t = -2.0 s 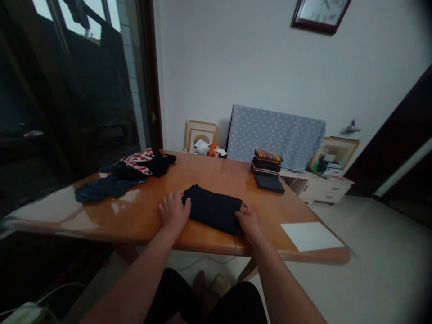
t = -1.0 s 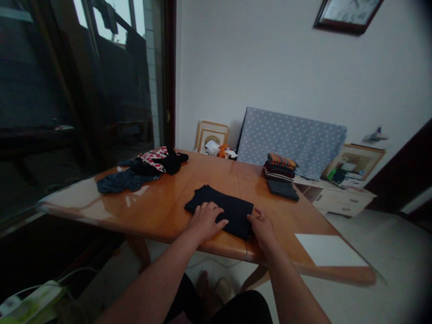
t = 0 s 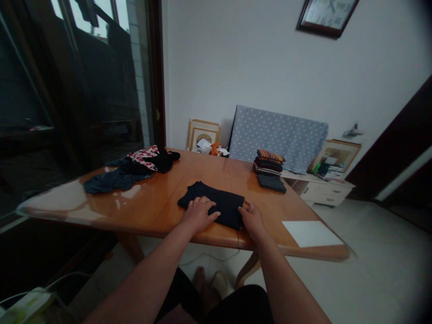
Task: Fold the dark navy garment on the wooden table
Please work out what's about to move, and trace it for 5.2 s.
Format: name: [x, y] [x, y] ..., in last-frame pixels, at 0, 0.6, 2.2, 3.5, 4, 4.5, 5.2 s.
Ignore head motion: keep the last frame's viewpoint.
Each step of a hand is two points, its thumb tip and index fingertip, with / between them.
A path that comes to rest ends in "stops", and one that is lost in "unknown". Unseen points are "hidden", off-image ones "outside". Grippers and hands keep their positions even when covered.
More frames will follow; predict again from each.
dark navy garment: [216, 205] [213, 206] [206, 208] [245, 213] [238, 211] [240, 212] [236, 210]
left hand: [219, 213]/[216, 206] [184, 195]/[181, 197] [194, 206]/[198, 203] [209, 207]/[205, 204] [258, 212]/[257, 211] [292, 230]/[284, 216] [289, 234]/[285, 216]
right hand: [240, 207]/[244, 201] [241, 213]/[245, 206] [204, 195]/[206, 195] [304, 217]/[302, 218] [304, 220]/[303, 218] unknown

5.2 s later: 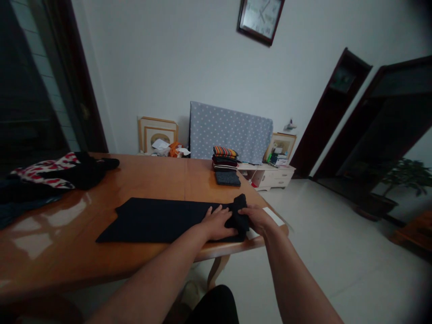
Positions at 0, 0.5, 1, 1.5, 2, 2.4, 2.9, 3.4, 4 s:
dark navy garment: [184, 221] [172, 218] [170, 218] [170, 220] [168, 219] [168, 219] [169, 220] [169, 219] [166, 226]
left hand: [238, 233]/[236, 214] [203, 218]/[206, 215] [201, 223]/[204, 218] [194, 220]/[200, 216] [193, 217]/[199, 212] [194, 217]/[199, 212] [193, 216]/[198, 212] [194, 213]/[197, 212] [172, 211]/[174, 208]
right hand: [239, 213]/[237, 209] [222, 214]/[222, 212] [216, 216]/[214, 213] [221, 204]/[220, 205] [201, 220]/[201, 209] [210, 210]/[208, 205] [228, 215]/[232, 221] [224, 216]/[227, 219] [203, 203]/[205, 206]

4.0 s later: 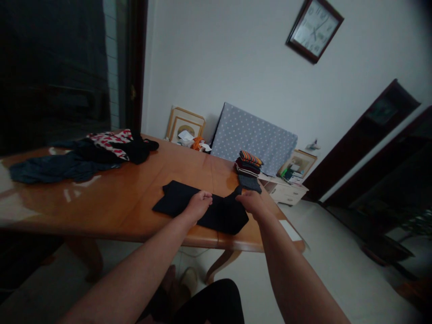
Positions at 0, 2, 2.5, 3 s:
dark navy garment: [206, 211] [195, 207] [197, 206] hidden
left hand: [212, 200]/[213, 198] [189, 195]/[188, 191] [188, 194]/[187, 191] [157, 184]/[163, 185]
right hand: [239, 200]/[240, 203] [234, 204]/[233, 208] [223, 210]/[227, 212] unknown

